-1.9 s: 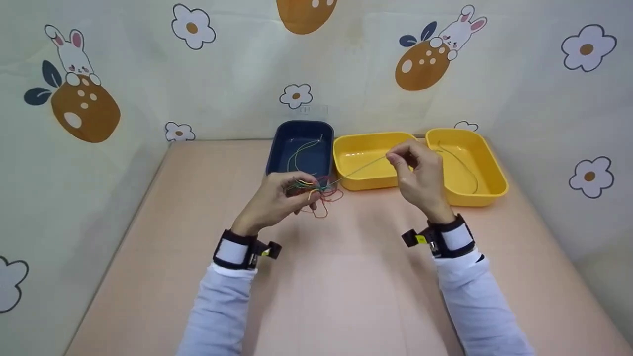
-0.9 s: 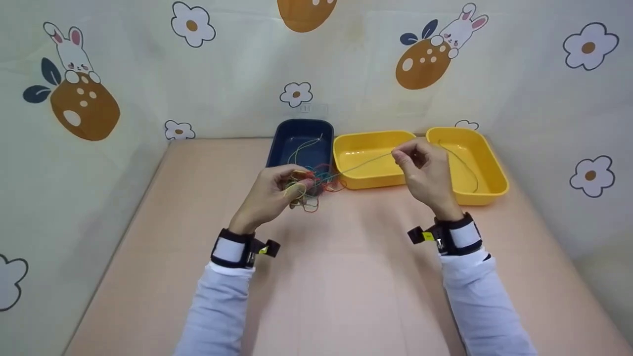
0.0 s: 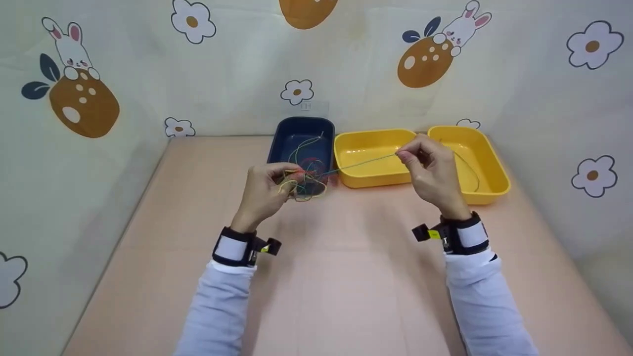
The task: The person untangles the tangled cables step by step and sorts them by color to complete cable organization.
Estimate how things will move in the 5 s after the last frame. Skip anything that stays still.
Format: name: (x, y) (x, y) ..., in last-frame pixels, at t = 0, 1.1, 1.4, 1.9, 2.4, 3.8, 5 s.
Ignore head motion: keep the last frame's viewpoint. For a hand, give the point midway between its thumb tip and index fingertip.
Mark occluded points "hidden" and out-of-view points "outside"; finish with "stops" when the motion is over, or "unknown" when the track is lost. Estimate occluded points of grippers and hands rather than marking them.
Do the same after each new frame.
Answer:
tangled bundle of colored cables: (306, 181) (300, 180) (298, 179) (302, 178) (303, 178) (318, 184) (311, 183)
thin green cable: (356, 165) (383, 162) (425, 131) (478, 140) (485, 139) (457, 178) (457, 178)
left hand: (299, 178) (295, 178) (291, 175) (296, 176) (299, 176) (318, 183) (308, 180)
right hand: (398, 155) (440, 138) (459, 135) (509, 145) (513, 142) (390, 173) (384, 169)

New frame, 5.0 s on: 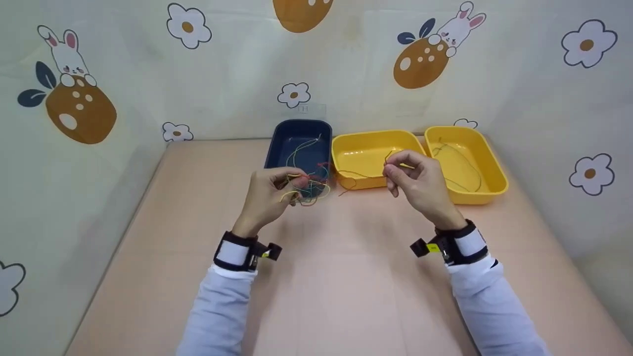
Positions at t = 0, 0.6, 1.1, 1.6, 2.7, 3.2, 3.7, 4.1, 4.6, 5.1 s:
tangled bundle of colored cables: (309, 186) (296, 177) (296, 176) (317, 191) (308, 182) (310, 182) (302, 180) (304, 180) (309, 182) (314, 186)
thin red cable: (354, 174) (364, 150) (389, 126) (354, 164) (354, 159) (361, 152) (387, 145) (374, 157) (368, 151) (367, 158)
left hand: (305, 183) (289, 173) (291, 170) (321, 183) (303, 177) (304, 179) (297, 175) (298, 174) (304, 177) (310, 181)
right hand: (381, 171) (408, 151) (413, 148) (365, 174) (392, 158) (407, 149) (428, 136) (404, 138) (402, 160) (391, 152)

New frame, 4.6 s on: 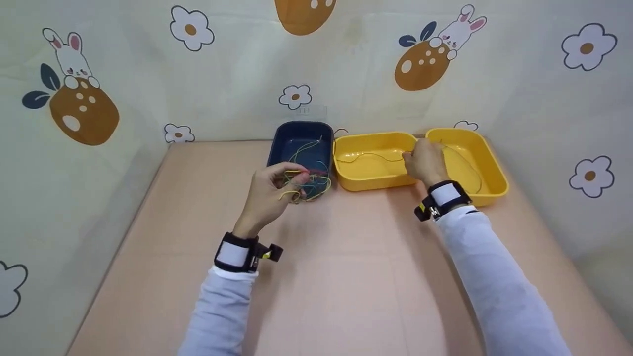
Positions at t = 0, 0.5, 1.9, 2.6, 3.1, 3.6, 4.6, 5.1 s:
thin red cable: hidden hidden (367, 181) (387, 172) (407, 151) (381, 165) (376, 174) (376, 174)
left hand: (306, 178) (312, 183) (315, 190) (309, 187) (297, 176) (297, 174) (305, 177) (317, 182)
right hand: (403, 162) (392, 154) (381, 171) (420, 152) (444, 139) (412, 146) (397, 157) (358, 184)

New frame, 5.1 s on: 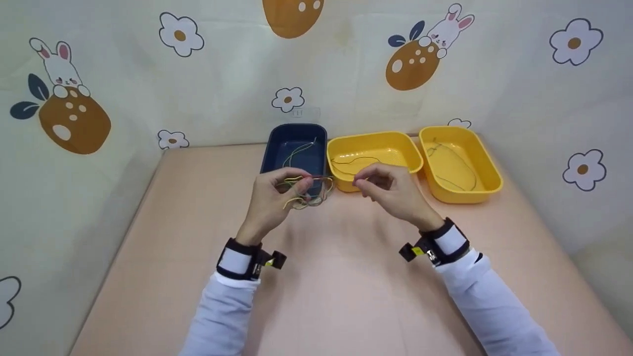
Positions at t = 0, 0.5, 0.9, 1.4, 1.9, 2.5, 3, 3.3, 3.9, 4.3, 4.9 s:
tangled bundle of colored cables: (312, 191) (318, 196) (314, 196) (306, 196) (299, 191) (293, 180) (294, 180) (299, 182) (316, 190) (328, 197) (315, 197)
thin green cable: hidden hidden (336, 185) (342, 191) (352, 173) (437, 143) (458, 143) (455, 153) (458, 160) stops
left hand: (310, 184) (319, 191) (314, 191) (306, 191) (296, 187) (289, 175) (289, 173) (295, 176) (315, 182) (328, 187) (315, 187)
right hand: (352, 185) (344, 188) (349, 191) (361, 197) (391, 168) (450, 144) (487, 155) (480, 160) (381, 169) (344, 195) (350, 194)

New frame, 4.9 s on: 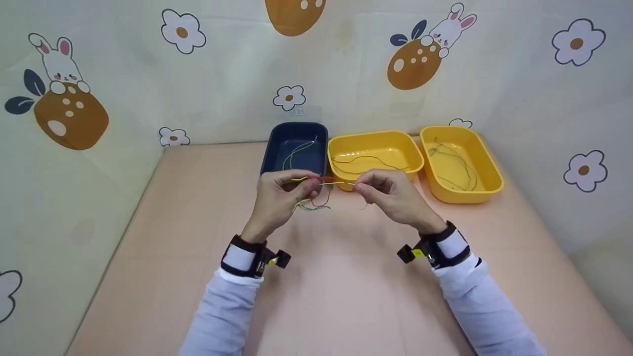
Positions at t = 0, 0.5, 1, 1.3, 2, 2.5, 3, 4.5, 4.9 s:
tangled bundle of colored cables: (315, 195) (311, 199) (305, 198) (299, 196) (272, 171) (270, 171) (273, 171) (309, 181) (303, 174)
thin yellow cable: (336, 183) (343, 185) (348, 176) (380, 153) (363, 138) (310, 126) (289, 152) stops
thin yellow cable: hidden hidden hidden hidden hidden hidden hidden (305, 196) (319, 178)
left hand: (316, 184) (311, 192) (306, 192) (296, 188) (257, 160) (255, 158) (261, 160) (304, 170) (294, 167)
right hand: (350, 192) (365, 183) (391, 161) (415, 149) (388, 149) (337, 136) (296, 162) (316, 190) (349, 166)

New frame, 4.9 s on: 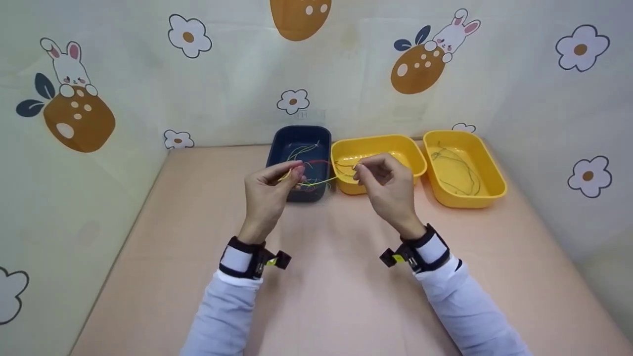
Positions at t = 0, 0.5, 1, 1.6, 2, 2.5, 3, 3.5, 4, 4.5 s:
tangled bundle of colored cables: (307, 178) (307, 179) (311, 189) (298, 187) (296, 186) (273, 179) (272, 178) (280, 179) (294, 186) (296, 188)
thin yellow cable: (322, 182) (326, 170) (341, 172) (358, 159) (366, 156) (401, 142) (360, 146) (299, 157) stops
left hand: (298, 170) (300, 172) (301, 178) (291, 178) (291, 178) (260, 161) (257, 160) (267, 164) (283, 170) (288, 171)
right hand: (352, 170) (374, 159) (393, 153) (420, 138) (436, 134) (453, 128) (403, 135) (313, 159) (308, 171) (322, 183)

